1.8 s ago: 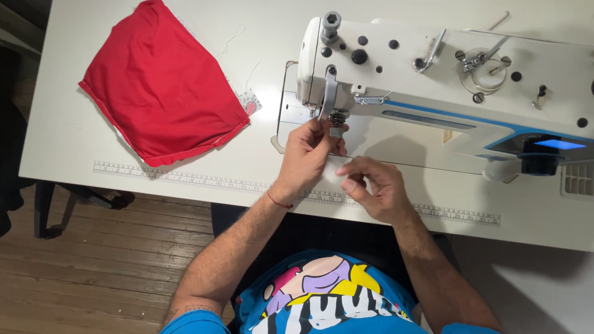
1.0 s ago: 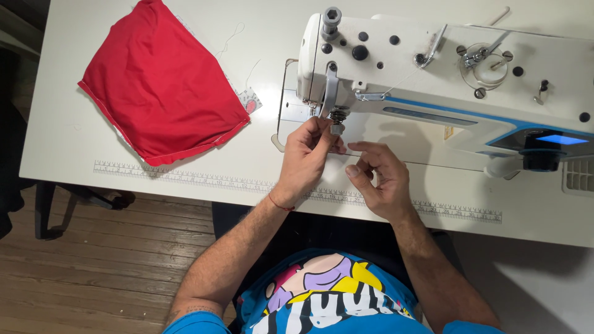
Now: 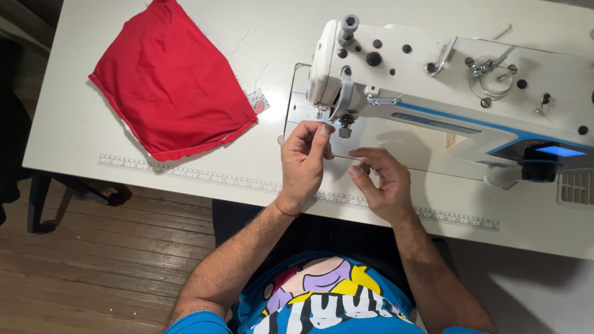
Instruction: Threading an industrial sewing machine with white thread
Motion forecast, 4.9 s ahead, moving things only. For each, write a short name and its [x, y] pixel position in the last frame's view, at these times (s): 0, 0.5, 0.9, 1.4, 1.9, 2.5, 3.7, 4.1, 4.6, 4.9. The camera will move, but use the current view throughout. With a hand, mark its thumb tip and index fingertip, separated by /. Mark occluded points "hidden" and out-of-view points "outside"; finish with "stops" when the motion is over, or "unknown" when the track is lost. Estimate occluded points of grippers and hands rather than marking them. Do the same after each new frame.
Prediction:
white sewing thread: [334, 127] [331, 123] [342, 127] [372, 137] [357, 134] [351, 135] [376, 116] [373, 130] [341, 160] [357, 119]
left hand: [324, 127]/[331, 133] [324, 124]/[331, 126] [337, 134]/[338, 129] [374, 146]/[372, 143] [360, 145]/[356, 138] [334, 159]/[325, 146] [337, 120]/[308, 111] [335, 118]/[307, 110] [326, 138]/[304, 129] [358, 120]/[330, 113]
right hand: [350, 168]/[350, 151] [348, 170]/[347, 156] [352, 166]/[351, 153] [363, 134]/[363, 125] [356, 141]/[358, 115] [376, 109]/[378, 108] [382, 100]/[385, 104] [368, 114]/[374, 115] [378, 132]/[383, 133] [365, 117]/[369, 116]

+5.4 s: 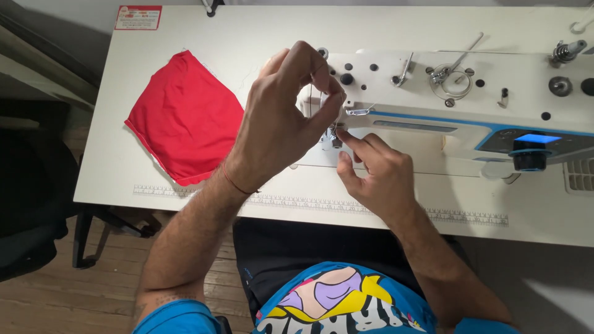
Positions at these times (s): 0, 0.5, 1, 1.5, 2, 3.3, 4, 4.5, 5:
white sewing thread: [343, 109] [339, 102] [339, 102] [310, 140] [285, 157] [330, 166] [337, 137] [335, 135] [334, 129]
left hand: [336, 93]/[317, 90] [332, 85]/[316, 89] [330, 86]/[313, 92] [291, 141]/[275, 165] [262, 154]/[247, 181] [316, 188]/[314, 213] [313, 160]/[297, 168] [318, 129]/[307, 143] [319, 130]/[308, 143]
right hand: [345, 154]/[338, 132] [337, 159]/[335, 131] [332, 165]/[336, 128] [352, 165]/[349, 142] [334, 174]/[327, 162] [337, 145]/[324, 137] [357, 134]/[344, 131] [355, 134]/[345, 133] [353, 130]/[339, 128]

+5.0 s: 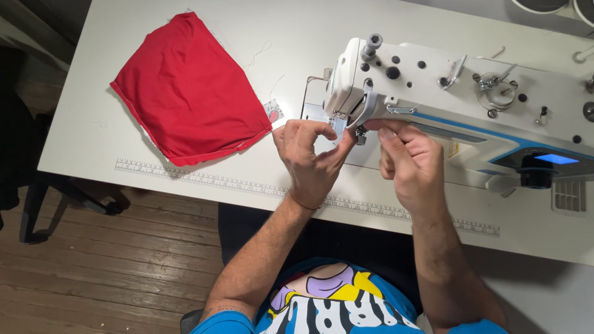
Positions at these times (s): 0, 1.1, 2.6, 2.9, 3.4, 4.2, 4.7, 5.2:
white sewing thread: [362, 128] [399, 148] [410, 207] [416, 228] [396, 165] [378, 103] [374, 100] [370, 99]
left hand: [344, 126]/[333, 139] [355, 158]/[352, 153] [383, 212]/[365, 211] [421, 206]/[435, 211] [380, 184]/[377, 190] [348, 97]/[346, 90] [355, 94]/[352, 83] [354, 98]/[355, 92]
right hand: [383, 131]/[367, 127] [436, 178]/[414, 174] [465, 214]/[509, 202] [456, 225]/[489, 203] [392, 174]/[393, 160] [375, 105]/[385, 102] [375, 103]/[381, 103] [364, 104]/[378, 97]

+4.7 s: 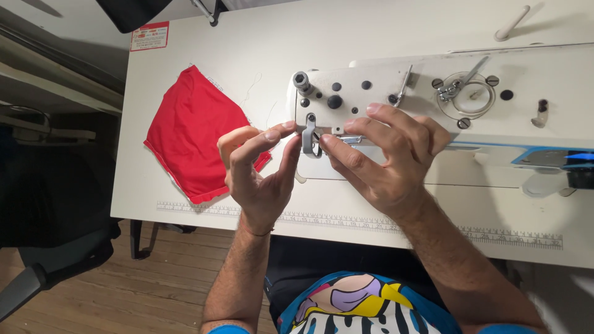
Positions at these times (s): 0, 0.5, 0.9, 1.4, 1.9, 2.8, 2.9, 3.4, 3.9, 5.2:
white sewing thread: [317, 137] [314, 137] [259, 148] [316, 170] [358, 203] [377, 217] [377, 214] [362, 229] [331, 238] [311, 132]
left hand: [297, 135]/[275, 135] [298, 138]/[286, 139] [215, 158]/[201, 166] [276, 185]/[263, 193] [343, 218]/[316, 217] [365, 252]/[354, 225] [355, 246]/[354, 234] [352, 255]/[354, 255] [317, 245]/[308, 263] [285, 140]/[271, 151]
right hand: [322, 139]/[324, 140] [317, 139]/[323, 133] [346, 154]/[351, 139] [357, 162]/[360, 160] [363, 204]/[400, 188] [387, 206]/[383, 197] [385, 204]/[381, 194] [376, 223]/[370, 204] [342, 239]/[333, 232] [313, 134]/[322, 136]

